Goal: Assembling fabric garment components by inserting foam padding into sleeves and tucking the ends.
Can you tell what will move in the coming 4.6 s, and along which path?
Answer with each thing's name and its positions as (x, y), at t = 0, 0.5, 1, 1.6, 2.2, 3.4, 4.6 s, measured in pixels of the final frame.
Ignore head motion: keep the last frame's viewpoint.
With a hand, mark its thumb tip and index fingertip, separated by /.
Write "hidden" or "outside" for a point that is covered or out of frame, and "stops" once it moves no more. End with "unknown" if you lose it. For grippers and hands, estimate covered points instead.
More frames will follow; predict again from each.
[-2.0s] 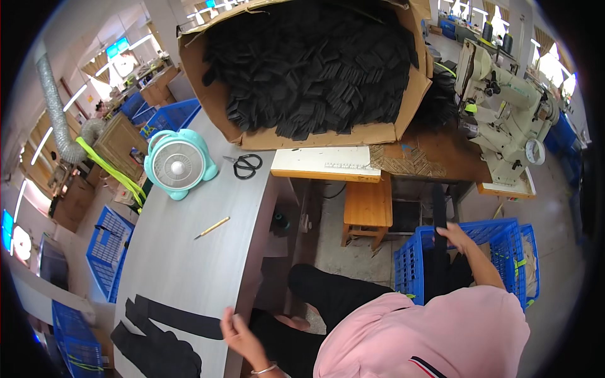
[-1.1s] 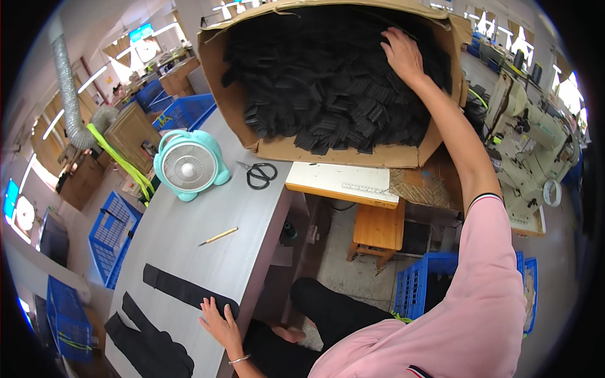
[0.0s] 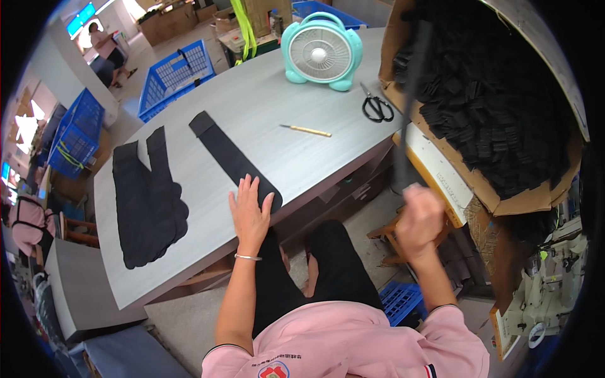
black fabric sleeve: (233, 159) (233, 163) (233, 163) (233, 163) (230, 161) (236, 178) (238, 180)
gray foam strip: (410, 109) (283, 193) (297, 208) (310, 194) (305, 210) (289, 228) (285, 229)
left hand: (269, 196)/(256, 180) (291, 226)/(290, 218) (299, 222)/(298, 221) (311, 234)/(300, 217) (269, 210)/(266, 207) (254, 218)/(262, 212) (257, 223)/(264, 218)
right hand: (408, 196)/(409, 188) (336, 264)/(330, 257) (394, 222)/(390, 209) (307, 190)/(311, 179) (310, 209)/(307, 199) (275, 221)/(277, 204) (273, 223)/(275, 217)

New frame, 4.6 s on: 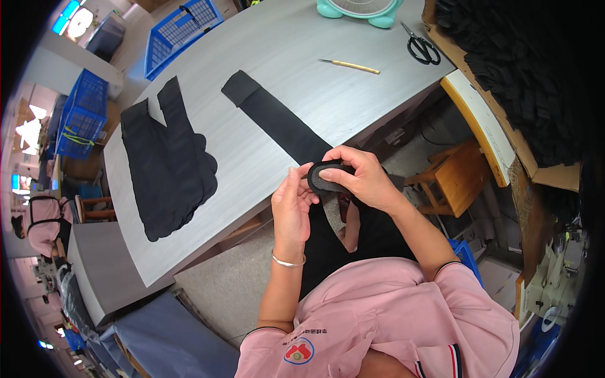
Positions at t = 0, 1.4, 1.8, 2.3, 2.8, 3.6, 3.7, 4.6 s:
black fabric sleeve: (282, 123) (296, 123) stops
gray foam strip: (338, 180) (351, 182) (357, 183) (363, 181) (365, 181) (363, 184) (362, 183) hidden
left hand: (304, 173)/(310, 167) (333, 169)/(332, 173) (342, 169)/(343, 168) (353, 174)/(350, 177) (341, 166)/(341, 164) (342, 178)/(345, 180) (345, 175)/(346, 181) (353, 156)/(358, 156)
right hand: (325, 173)/(326, 165) (345, 173)/(353, 172) (353, 175)/(363, 169) (358, 175)/(365, 168) (359, 168)/(358, 161) (358, 168)/(364, 167) (359, 170)/(365, 168) (355, 161)/(363, 160)

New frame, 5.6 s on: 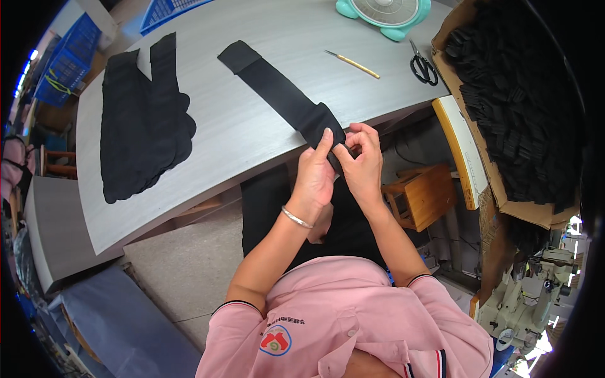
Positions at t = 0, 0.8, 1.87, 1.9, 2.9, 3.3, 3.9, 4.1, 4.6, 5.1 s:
black fabric sleeve: (288, 101) (302, 100) (295, 110) (293, 108) (297, 118) (295, 121) (295, 123) (297, 135) (302, 119) (301, 132)
gray foam strip: (337, 166) (339, 173) (339, 174) (338, 173) hidden hidden hidden (338, 189) (379, 223) (365, 223)
left hand: (326, 129)/(340, 132) (330, 130)/(346, 136) (322, 138)/(337, 147) (317, 133)/(332, 142) (327, 147)/(340, 156) (324, 142)/(334, 150) (331, 158)/(342, 164) (315, 145)/(327, 152) (328, 151)/(341, 158) (321, 154)/(331, 160)
right hand: (337, 148)/(348, 147) (341, 156)/(354, 136) (339, 188)/(338, 174) (340, 190)/(337, 174) (342, 189)/(333, 165) (343, 197)/(333, 173) (333, 191)/(330, 171) (338, 200)/(332, 185) (332, 183)/(331, 170) (325, 193)/(325, 183)

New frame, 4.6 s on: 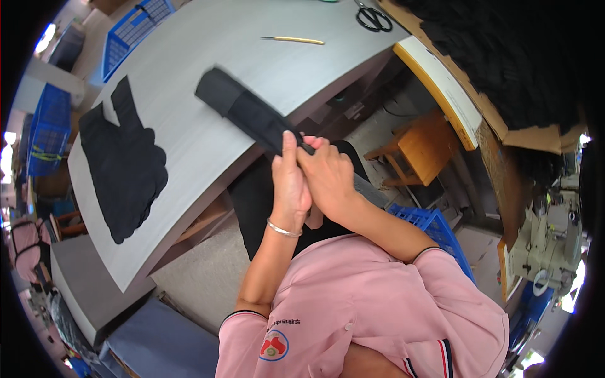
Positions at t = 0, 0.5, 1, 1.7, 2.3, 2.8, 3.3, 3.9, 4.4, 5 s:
black fabric sleeve: (253, 113) (258, 125) (244, 118) (240, 125) (244, 129) (251, 120) (255, 122) (256, 122) (254, 126) (254, 132)
gray foam strip: (364, 191) (352, 194) (350, 182) (291, 170) (302, 187) (308, 188) (299, 195) (304, 194) (304, 205) (305, 212)
left hand: (286, 135)/(303, 138) (281, 140)/(295, 143) (286, 138)/(302, 140) (263, 130)/(279, 132) (272, 139)/(284, 135) (279, 134)/(290, 131) (273, 146)/(294, 147) (233, 147)/(288, 133) (280, 158)/(296, 163) (274, 157)/(290, 160)
right hand: (306, 164)/(300, 151) (303, 176)/(300, 166) (306, 167)/(294, 146) (298, 176)/(295, 165) (299, 162)/(298, 143) (222, 89)/(232, 96) (229, 80)/(244, 89) (227, 81)/(246, 88) (224, 83)/(243, 88) (223, 82)/(238, 85)

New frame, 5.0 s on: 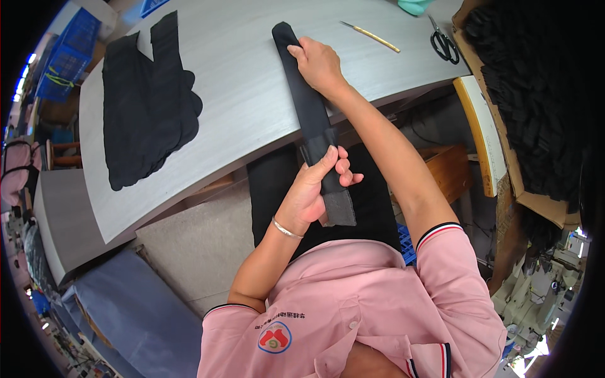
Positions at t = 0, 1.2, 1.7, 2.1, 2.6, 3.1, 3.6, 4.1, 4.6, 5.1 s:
black fabric sleeve: (310, 112) (286, 99) (299, 86) (295, 93) (297, 94) (295, 97) (292, 103) (290, 106) (302, 113) (312, 110)
gray foam strip: (338, 210) (338, 176) (341, 165) (335, 168) hidden hidden hidden hidden hidden hidden
left hand: (330, 145)/(344, 154) (331, 136)/(337, 132) (335, 121)/(342, 123) (328, 127)/(338, 134) (313, 121)/(340, 127) (325, 179)/(327, 170) (308, 204)/(294, 207) (318, 190)/(310, 180) (323, 183)/(314, 171) (325, 189)/(332, 194)
right hand: (288, 48)/(302, 58) (349, 162)/(342, 174) (286, 41)/(299, 48) (271, 45)/(290, 54) (273, 44)/(290, 52) (276, 39)/(291, 47) (277, 40)/(292, 47) (278, 40)/(292, 48) (289, 63)/(302, 44) (287, 63)/(297, 36)

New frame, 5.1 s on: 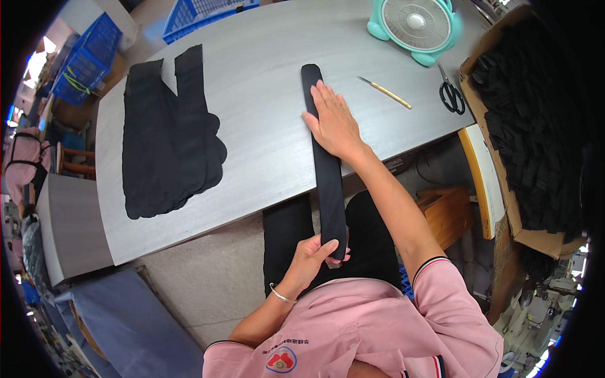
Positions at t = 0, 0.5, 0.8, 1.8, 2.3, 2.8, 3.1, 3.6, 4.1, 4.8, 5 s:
black fabric sleeve: (327, 165) (328, 160) (321, 132) (316, 210) (336, 220) (340, 239) (337, 234) (343, 230) (343, 233) (327, 189) (328, 190)
wooden-handled awl: (387, 92) (387, 92) (387, 92) (382, 90) (346, 207) (350, 223) (349, 219) (352, 210) (356, 216) (359, 198) hidden
left hand: (335, 239)/(341, 243) (342, 234)/(348, 240) (348, 238)/(346, 228) (297, 186)/(297, 168) (316, 207)/(318, 191) (327, 224)/(331, 207) (330, 219)/(334, 203) (336, 217)/(336, 200) (338, 197)/(341, 193) (328, 176)/(313, 117) (330, 181)/(315, 159)
right hand: (306, 116)/(317, 88) (303, 104)/(326, 74) (319, 160)/(337, 119) (386, 90)/(388, 84) (349, 213)/(343, 198) (355, 232)/(352, 217) (358, 226)/(353, 215) (353, 214)/(359, 207) (330, 225)/(333, 217) (349, 202)/(337, 204) (368, 180)/(356, 174)

